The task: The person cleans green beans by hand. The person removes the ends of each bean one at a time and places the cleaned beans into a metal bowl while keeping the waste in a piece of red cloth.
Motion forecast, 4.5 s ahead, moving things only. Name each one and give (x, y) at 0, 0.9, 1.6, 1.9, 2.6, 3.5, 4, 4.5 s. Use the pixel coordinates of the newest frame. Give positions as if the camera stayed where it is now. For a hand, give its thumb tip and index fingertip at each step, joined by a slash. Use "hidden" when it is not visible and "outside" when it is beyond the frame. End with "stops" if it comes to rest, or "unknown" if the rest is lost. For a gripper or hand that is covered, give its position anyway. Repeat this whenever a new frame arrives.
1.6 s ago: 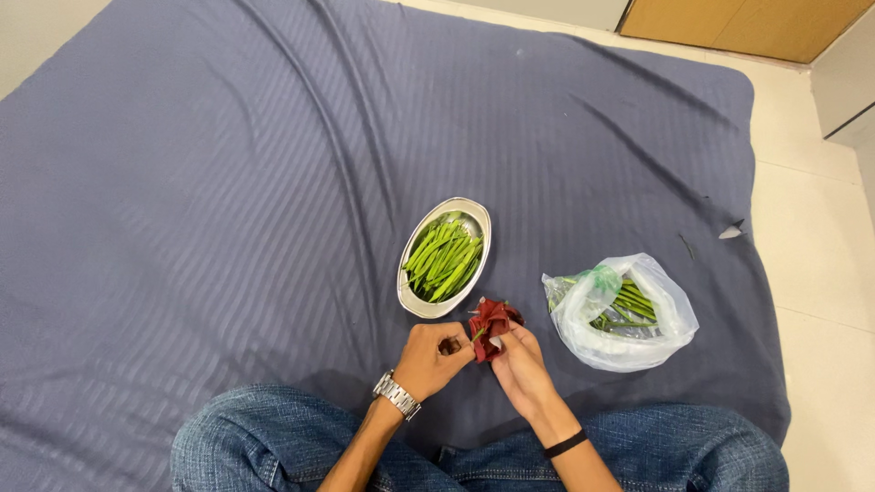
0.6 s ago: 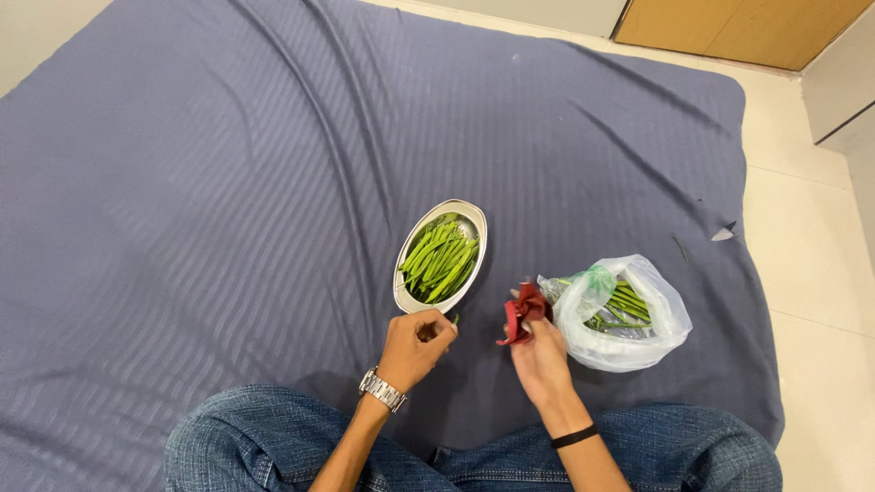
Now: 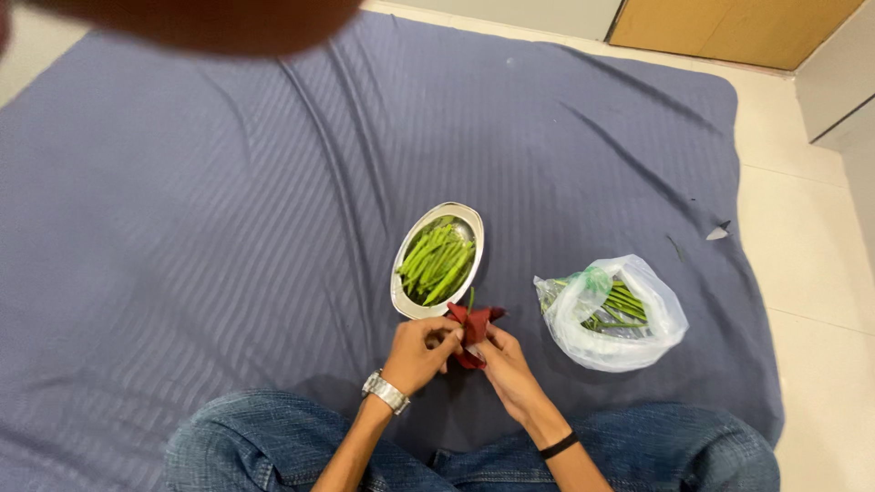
red and white cloth: (473, 328) (484, 323) (462, 334) (453, 334) (468, 324) (467, 326) stops
green bean: (470, 303) (480, 330) (467, 334) (456, 335) (443, 326) (457, 352) (454, 337) (447, 323)
left hand: (461, 332)/(464, 332) (467, 338)/(461, 340) (455, 325)/(451, 319) (445, 313)/(443, 313) (425, 297)/(429, 302) (461, 328)/(455, 326) (450, 313)/(446, 318) (433, 301)/(431, 307)
right hand: (471, 335)/(457, 324) (492, 319)/(472, 317) (462, 331)/(446, 336) (459, 332)/(443, 346) (469, 333)/(453, 340) (460, 339)/(453, 349) (459, 346)/(450, 358) (463, 341)/(453, 347)

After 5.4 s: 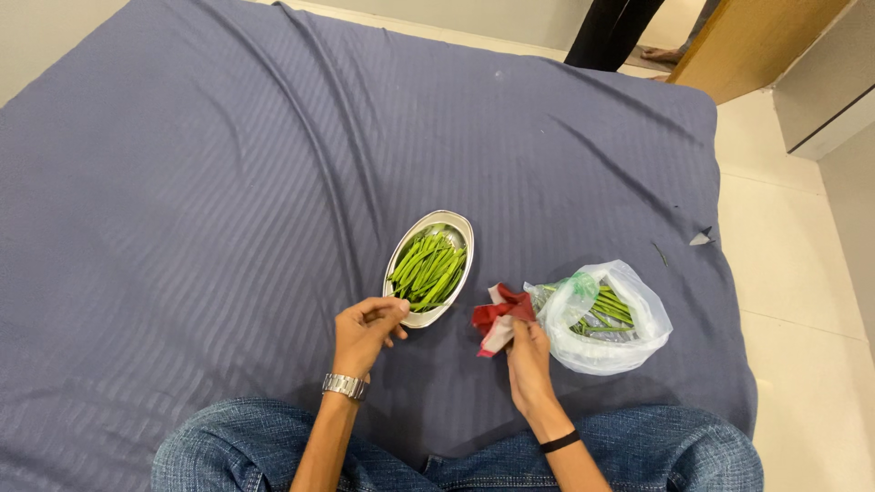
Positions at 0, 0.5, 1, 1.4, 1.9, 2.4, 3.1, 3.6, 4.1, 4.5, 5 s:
red and white cloth: (500, 317) (459, 333) (467, 336) (468, 335) (485, 334) (493, 328) (484, 336) (466, 339) stops
green bean: (414, 299) (462, 319) (474, 315) (476, 323) (465, 333) (426, 307) (436, 276) hidden hidden hidden hidden
left hand: (405, 308)/(405, 304) (437, 322)/(436, 320) (448, 342)/(449, 331) (452, 341)/(436, 336) (445, 341)/(427, 344) (428, 314)/(420, 316) (439, 282)/(429, 273) (615, 336)/(625, 322) (620, 333)/(623, 317) (615, 329)/(616, 316) (611, 329)/(618, 307)
right hand: (516, 318)/(499, 312) (459, 348)/(445, 344) (461, 344)/(452, 344) (476, 327)/(459, 336) (496, 326)/(478, 312) (507, 319)/(490, 317) (487, 326)/(479, 339) (461, 342)/(458, 346) stops

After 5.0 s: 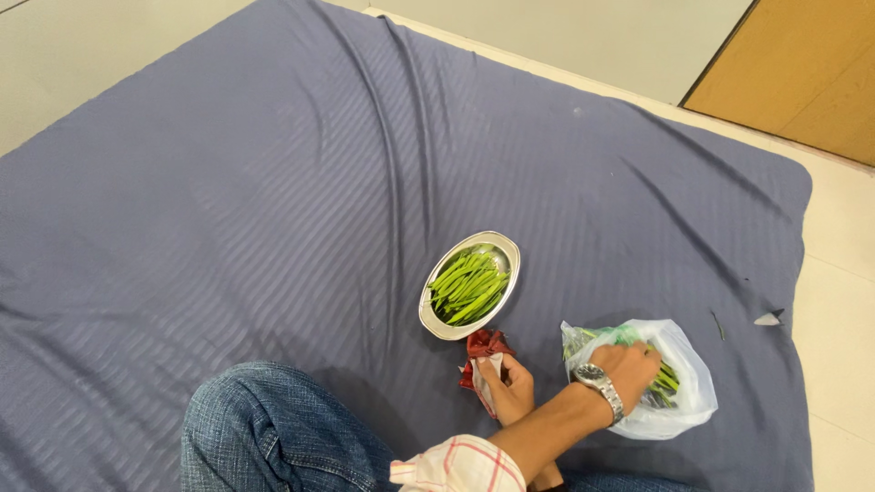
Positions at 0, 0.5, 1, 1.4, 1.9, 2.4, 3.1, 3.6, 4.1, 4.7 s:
red and white cloth: (484, 359) (486, 354) (504, 353) (496, 346) (503, 339) (494, 349) (498, 338) (494, 340) (490, 347) (499, 346)
green bean: hidden (652, 337) (454, 333) (477, 325) (486, 314) (500, 328) (496, 316) (500, 323) (500, 329) (503, 343)
left hand: (636, 382)/(648, 361) (654, 348)/(646, 339) (456, 343)/(454, 336) (454, 322)/(457, 320) (461, 322)/(461, 320) (476, 336)/(475, 333) (473, 346)/(473, 344) (474, 346)/(473, 348) (479, 353)/(475, 356) (482, 362)/(476, 364)
right hand: (484, 356)/(477, 356) (484, 346)/(482, 365) (513, 343)/(495, 338) (514, 337)/(489, 341) (505, 352)/(501, 325) (488, 349)/(480, 332) (485, 350)/(478, 338) (486, 349)/(477, 336) (498, 348)/(487, 336) (516, 343)/(499, 333)

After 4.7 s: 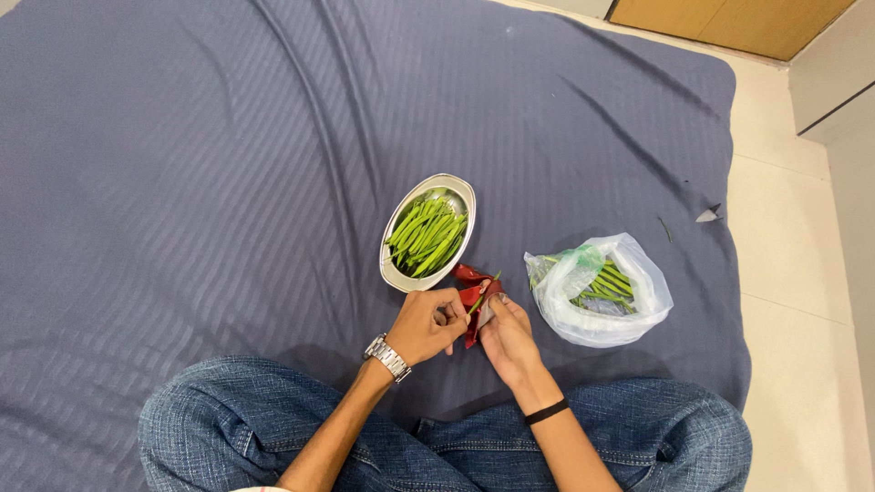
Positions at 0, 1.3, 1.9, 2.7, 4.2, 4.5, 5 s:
red and white cloth: (477, 299) (484, 298) (505, 289) (473, 297) (487, 292) (505, 288) (476, 290)
green bean: (483, 297) (482, 307) (483, 307) (473, 268) (476, 295) (477, 283) (488, 277)
left hand: (465, 320)/(460, 323) (469, 324)/(458, 326) (462, 325)/(451, 327) (459, 294)/(454, 303) (462, 306)/(457, 313) (454, 300)/(450, 306) (460, 295)/(457, 298)
right hand: (494, 293)/(475, 287) (504, 291)/(485, 285) (525, 282)/(511, 276) (477, 300)/(465, 298) (503, 285)/(483, 283) (525, 278)/(506, 273) (475, 301)/(472, 277)

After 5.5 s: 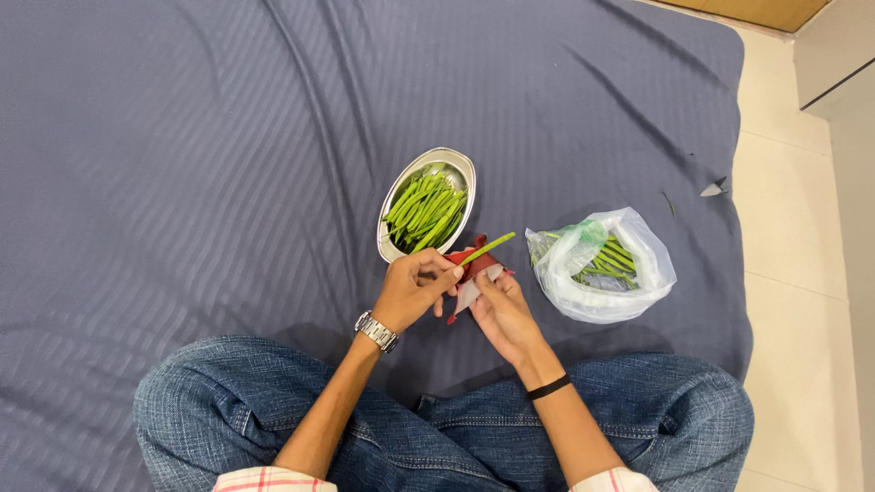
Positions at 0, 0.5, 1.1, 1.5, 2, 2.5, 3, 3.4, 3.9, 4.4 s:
red and white cloth: (473, 273) (472, 276) (488, 305) (483, 277) (480, 271) (480, 262) (496, 267) (521, 260) (473, 277) (473, 276)
green bean: (487, 249) (484, 257) (488, 266) (488, 260) (487, 263) (489, 272) (489, 286) (487, 278) (469, 248) (481, 243)
left hand: (459, 270)/(456, 276) (457, 280)/(452, 284) (477, 300)/(471, 299) (473, 297)/(476, 295) (471, 296)/(467, 294) (473, 302)/(468, 299) (469, 311)/(463, 309) (464, 302)/(458, 303) (456, 273)/(452, 274) (455, 272)/(454, 274)
right hand: (481, 270)/(467, 256) (467, 280)/(456, 272) (485, 288)/(466, 290) (490, 280)/(472, 278) (494, 267)/(480, 267) (500, 260)/(484, 264) (515, 259)/(496, 259) (541, 252)/(524, 244) (479, 275)/(462, 275) (486, 265)/(470, 255)

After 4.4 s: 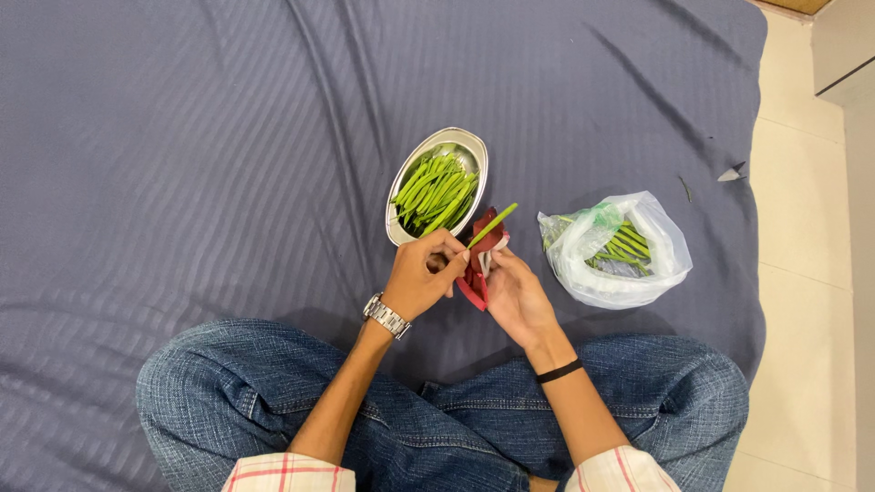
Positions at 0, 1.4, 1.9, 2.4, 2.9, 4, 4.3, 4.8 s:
green bean: (492, 225) (488, 235) (492, 246) (496, 255) (495, 260) (474, 229) (480, 233) (489, 234)
left hand: (465, 254)/(464, 257) (471, 274)/(466, 270) (476, 277)/(465, 279) (476, 287)/(469, 283) (473, 287)/(463, 284) (461, 258)/(454, 260) (465, 263)/(460, 266) (468, 275)/(460, 275)
right hand: (497, 248)/(480, 237) (489, 250)/(467, 250) (500, 247)/(480, 250) (511, 245)/(488, 242) (522, 238)/(495, 236) (493, 262)/(470, 248) (483, 261)/(470, 254) (486, 254)/(468, 254)

